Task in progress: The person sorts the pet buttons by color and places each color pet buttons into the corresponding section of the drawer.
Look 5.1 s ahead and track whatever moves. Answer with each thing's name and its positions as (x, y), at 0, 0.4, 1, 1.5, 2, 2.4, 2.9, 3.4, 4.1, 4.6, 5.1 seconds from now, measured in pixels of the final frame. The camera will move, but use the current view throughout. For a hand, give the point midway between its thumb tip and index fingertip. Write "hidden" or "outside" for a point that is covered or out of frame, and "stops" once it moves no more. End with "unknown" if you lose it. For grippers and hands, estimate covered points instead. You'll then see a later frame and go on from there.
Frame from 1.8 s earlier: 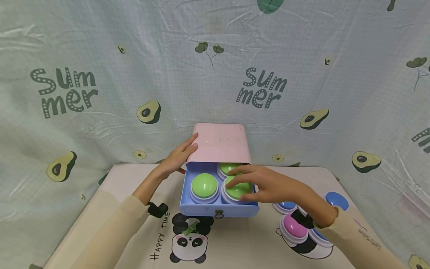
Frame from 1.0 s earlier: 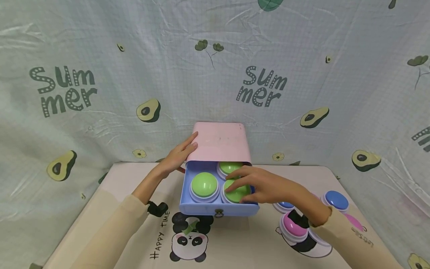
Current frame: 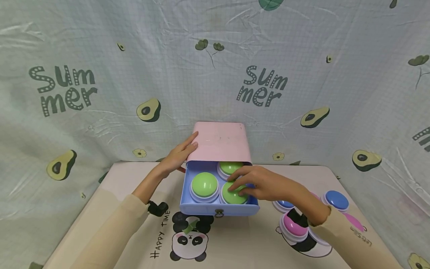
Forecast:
light blue drawer: (220, 191) (220, 191) (220, 191) (220, 191) (220, 191) (220, 191) (219, 190) (219, 187) (219, 181) (219, 176) (220, 172)
right hand: (231, 194) (228, 194) (222, 229) (221, 224) (220, 220) (220, 219) (220, 219) (218, 211) (218, 197) (219, 188) (218, 181)

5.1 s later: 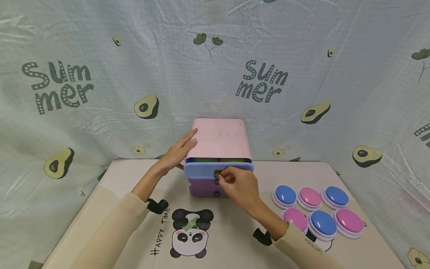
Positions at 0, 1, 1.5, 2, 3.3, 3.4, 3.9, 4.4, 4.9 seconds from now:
right hand: (218, 178) (217, 170) (218, 172) (220, 183) stops

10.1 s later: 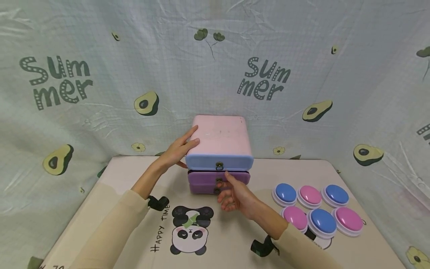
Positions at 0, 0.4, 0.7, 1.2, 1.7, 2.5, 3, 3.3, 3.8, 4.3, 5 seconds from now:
purple drawer: (218, 179) (219, 180) (219, 182) (219, 185) (219, 190) (218, 197) stops
right hand: (217, 181) (215, 188) (217, 191) (217, 203) (219, 213) (215, 231) (214, 234) (214, 235) (217, 238) (225, 232) (271, 184)

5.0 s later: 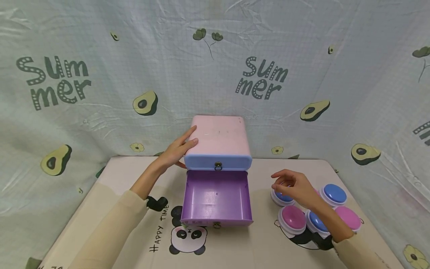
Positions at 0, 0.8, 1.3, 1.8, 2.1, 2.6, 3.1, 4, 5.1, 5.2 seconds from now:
blue pet button: (283, 195) (284, 194) (283, 194) (283, 186) (280, 181) (262, 183) (229, 191) (204, 192) (202, 201) (202, 201)
right hand: (269, 183) (275, 196) (274, 196) (273, 188) (270, 184) (253, 187) (220, 196) (196, 195) (194, 205) (195, 205)

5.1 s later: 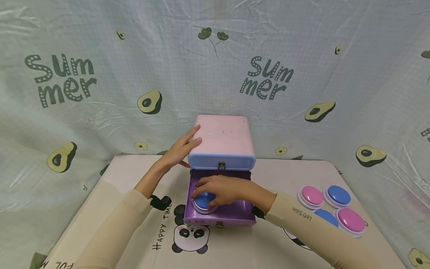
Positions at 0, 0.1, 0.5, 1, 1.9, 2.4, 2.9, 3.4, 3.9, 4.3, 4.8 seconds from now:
right hand: (198, 204) (198, 204) (200, 203) (201, 203) (242, 184) (282, 167) (312, 172) (324, 184) (327, 194) (328, 195) (326, 188)

